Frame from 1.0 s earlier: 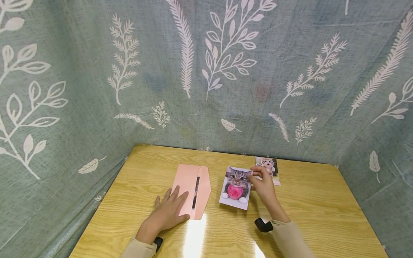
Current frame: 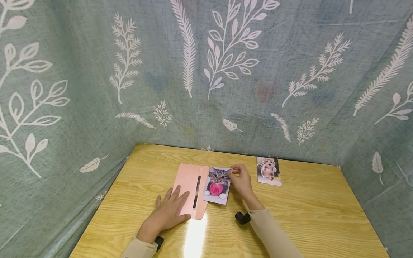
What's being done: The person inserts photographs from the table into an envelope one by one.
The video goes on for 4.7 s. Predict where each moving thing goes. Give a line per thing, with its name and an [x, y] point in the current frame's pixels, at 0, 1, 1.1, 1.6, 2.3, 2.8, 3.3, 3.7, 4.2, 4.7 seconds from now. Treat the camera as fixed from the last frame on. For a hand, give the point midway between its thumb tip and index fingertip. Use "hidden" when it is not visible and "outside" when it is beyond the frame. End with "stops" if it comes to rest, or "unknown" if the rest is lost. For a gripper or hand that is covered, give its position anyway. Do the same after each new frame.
photo of tabby cat with pink heart: [217, 186] [206, 188] [206, 189] [203, 191] stops
right hand: [225, 171] [211, 174] [210, 174] [205, 176] [206, 174] [208, 180] [209, 181] [208, 182] [205, 181] [202, 182]

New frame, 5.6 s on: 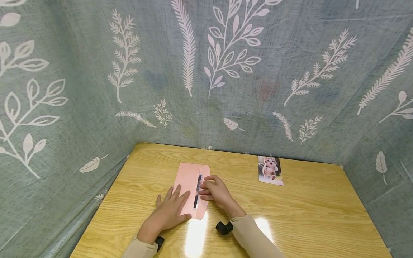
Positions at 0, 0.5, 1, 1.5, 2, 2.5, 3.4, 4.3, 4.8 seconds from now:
right hand: [199, 181] [197, 181] [197, 182] [199, 182] [210, 177] [223, 171] [262, 160] [274, 162] [273, 163]

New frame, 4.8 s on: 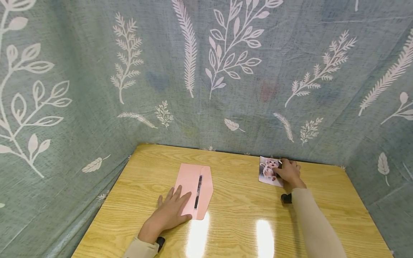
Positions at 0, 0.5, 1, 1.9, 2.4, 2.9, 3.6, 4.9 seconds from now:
photo of pale fluffy kitten: [271, 171] [270, 172] [267, 170] [257, 175] [246, 180] [237, 182] [227, 183] [221, 184]
right hand: [274, 164] [279, 164] [277, 159] [267, 163] [256, 167] [246, 169] [236, 169] [230, 170]

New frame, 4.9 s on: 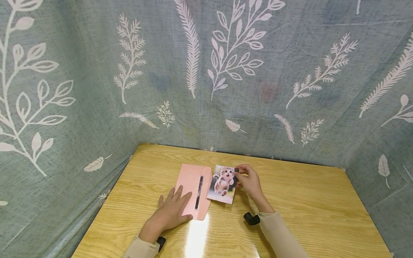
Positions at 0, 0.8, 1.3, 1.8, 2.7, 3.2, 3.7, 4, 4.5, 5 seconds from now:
photo of pale fluffy kitten: [223, 184] [221, 185] [218, 186] [215, 188] [211, 190] [210, 191] [209, 191] [209, 191] [207, 192] [205, 193]
right hand: [231, 171] [229, 172] [226, 174] [223, 175] [217, 177] [216, 177] [213, 177] [213, 177] [210, 177] [208, 178]

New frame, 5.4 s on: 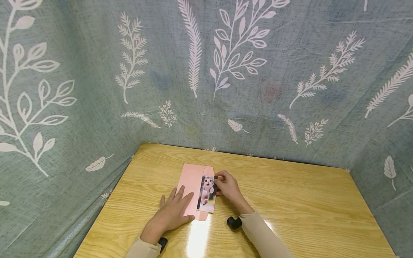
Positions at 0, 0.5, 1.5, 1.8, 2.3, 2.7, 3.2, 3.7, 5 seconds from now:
right hand: [210, 179] [213, 182] [208, 183] [207, 183] [204, 184] stops

